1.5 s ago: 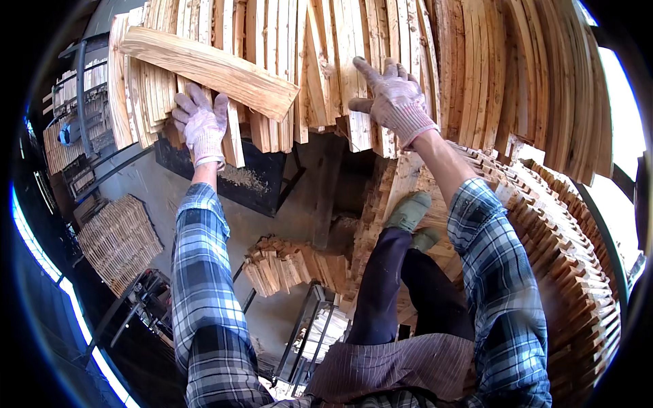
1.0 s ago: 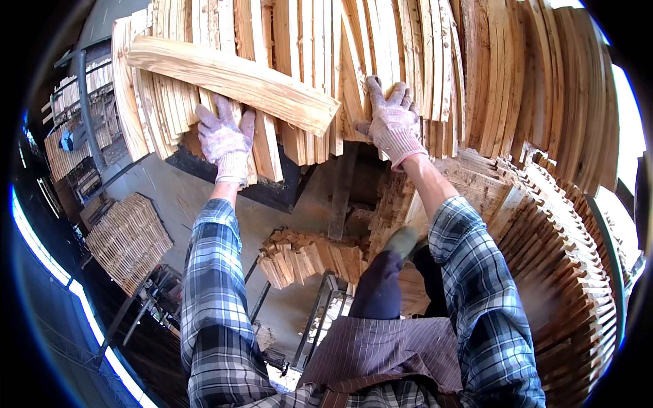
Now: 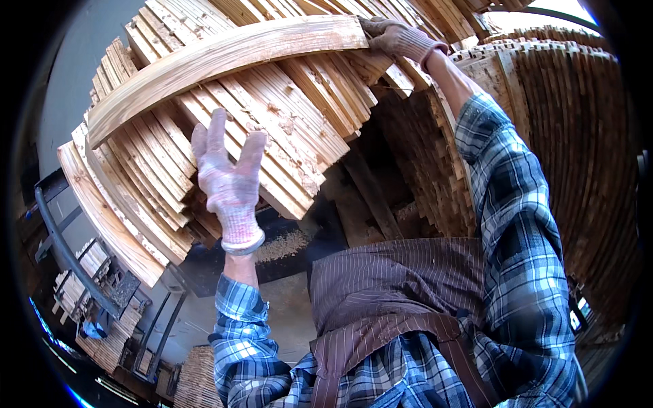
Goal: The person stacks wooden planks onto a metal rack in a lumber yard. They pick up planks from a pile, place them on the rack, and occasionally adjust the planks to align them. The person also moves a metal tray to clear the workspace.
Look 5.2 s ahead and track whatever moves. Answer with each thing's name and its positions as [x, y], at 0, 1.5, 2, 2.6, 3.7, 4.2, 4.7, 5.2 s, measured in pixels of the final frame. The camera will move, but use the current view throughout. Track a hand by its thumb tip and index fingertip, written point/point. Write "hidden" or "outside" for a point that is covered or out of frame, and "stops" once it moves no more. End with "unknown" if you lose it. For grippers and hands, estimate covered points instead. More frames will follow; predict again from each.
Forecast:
left hand: [255, 129]/[196, 110] [212, 151]/[198, 124] [245, 152]/[207, 134] [240, 155]/[207, 143] [287, 247]/[275, 226] [309, 235]/[294, 235] [311, 228]/[296, 227] [322, 236]/[308, 231]
right hand: [358, 43]/[349, 21] [277, 87]/[303, 56] [450, 187]/[466, 173] [452, 189]/[466, 173] [485, 183]/[489, 172] [471, 191]/[481, 178] [458, 228]/[472, 223] [457, 344]/[464, 345]

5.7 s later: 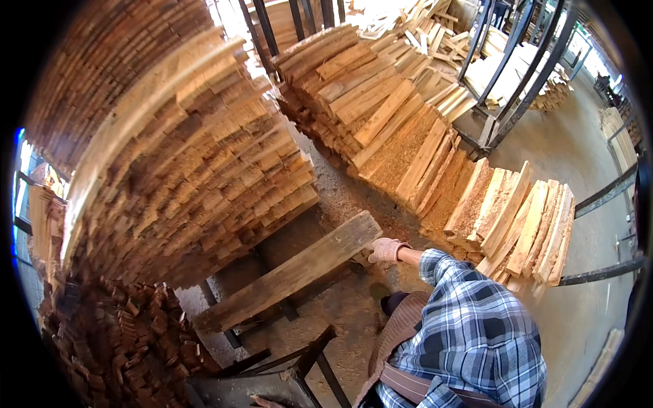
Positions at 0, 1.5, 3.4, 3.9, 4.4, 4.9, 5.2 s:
low wooden bench: [291, 271] [297, 326] [474, 339] [507, 347] stops
left hand: [256, 397]/[250, 406] [266, 396]/[259, 404] [431, 388]/[421, 381] [375, 398]/[368, 391] [349, 385]/[346, 379] [346, 367]/[346, 362] [339, 331]/[340, 325]
right hand: [372, 254]/[371, 249] [316, 322]/[317, 315] [499, 347]/[497, 347] [493, 298]/[494, 304] [467, 294]/[465, 289] [450, 264]/[454, 263] [469, 242]/[470, 236]

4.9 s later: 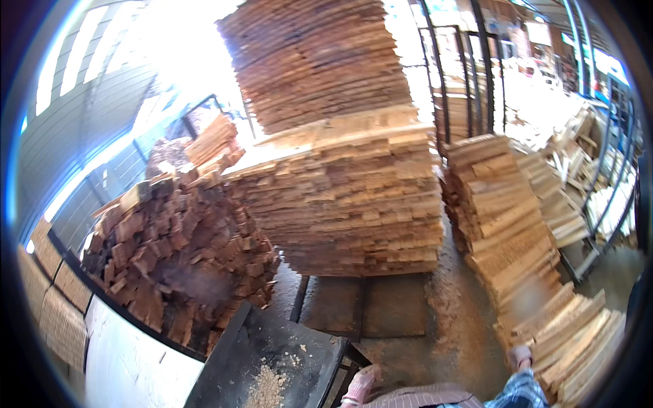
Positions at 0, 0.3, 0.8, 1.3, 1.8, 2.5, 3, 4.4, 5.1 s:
thick bundle of wooden planks: hidden hidden [593, 341] [593, 341] [588, 336] [579, 341] [563, 317] hidden hidden
left hand: [373, 371]/[375, 371] [393, 333]/[396, 332] [495, 329]/[494, 323] [559, 352]/[555, 348] [561, 360]/[555, 349] [556, 340]/[553, 342] [552, 325]/[549, 308] [487, 314]/[487, 313] [548, 359]/[545, 355]
right hand: [502, 351]/[505, 352] [523, 321]/[527, 319] unknown

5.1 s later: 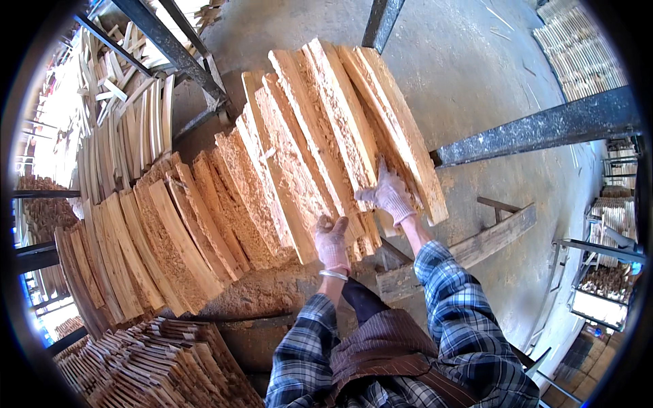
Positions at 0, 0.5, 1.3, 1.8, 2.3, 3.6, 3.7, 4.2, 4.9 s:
bundle of rough wooden planks: [324, 133] [338, 129] [339, 210] [322, 211] [311, 253] hidden hidden hidden hidden
bundle of sawdust-covered planks: hidden hidden hidden hidden hidden hidden [269, 206] [269, 206] [311, 172]
left hand: [346, 219]/[335, 219] [357, 202]/[342, 205] [330, 259]/[326, 244] [326, 259]/[314, 248] [336, 306]/[321, 292] unknown
right hand: [354, 199]/[386, 155] [359, 199]/[386, 165] [386, 241]/[381, 231] [347, 249]/[348, 239] [366, 266]/[364, 255] unknown

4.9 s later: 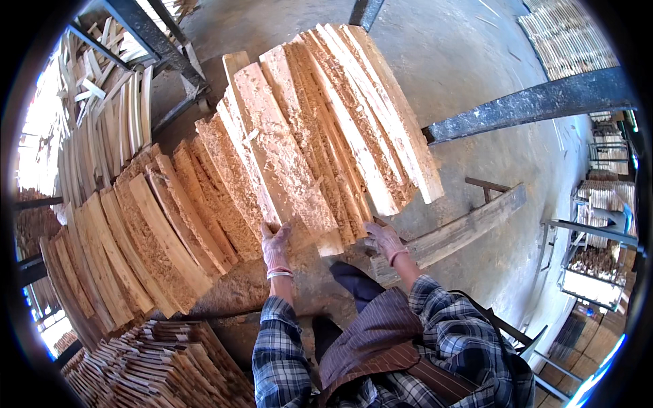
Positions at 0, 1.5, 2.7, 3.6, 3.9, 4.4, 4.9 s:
bundle of sawdust-covered planks: [294, 153] [171, 330] hidden hidden hidden hidden hidden
small bundle of narrow planks: [182, 219] [182, 219] [182, 219] [186, 219] [187, 217] [187, 228] [183, 237]
left hand: [285, 225]/[271, 220] [249, 331]/[252, 325] [232, 386]/[231, 378] [226, 279]/[219, 276] [229, 275]/[223, 271] [204, 273]/[209, 265] [203, 277]/[204, 271]
right hand: [365, 226]/[367, 224] [260, 282]/[263, 283] [246, 246]/[253, 240] [231, 245]/[237, 249] [221, 245]/[232, 239] [221, 252]/[231, 247] [212, 247]/[215, 246]

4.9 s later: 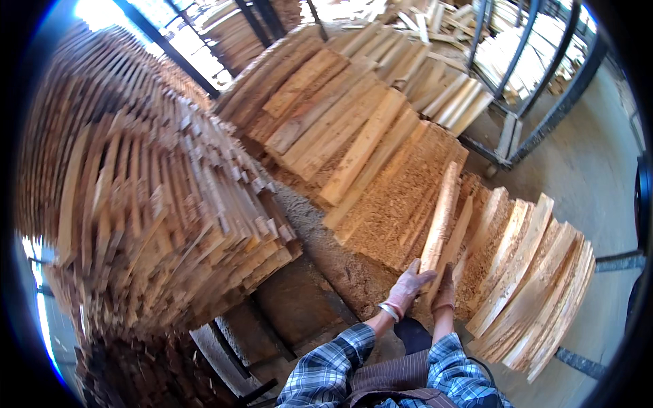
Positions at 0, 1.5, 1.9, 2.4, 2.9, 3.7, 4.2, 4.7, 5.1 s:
left hand: [434, 272]/[423, 263] outside outside outside outside outside outside outside outside
right hand: [453, 266]/[439, 260] [262, 334]/[261, 328] [289, 383]/[279, 365] outside outside/[286, 407] outside outside outside outside

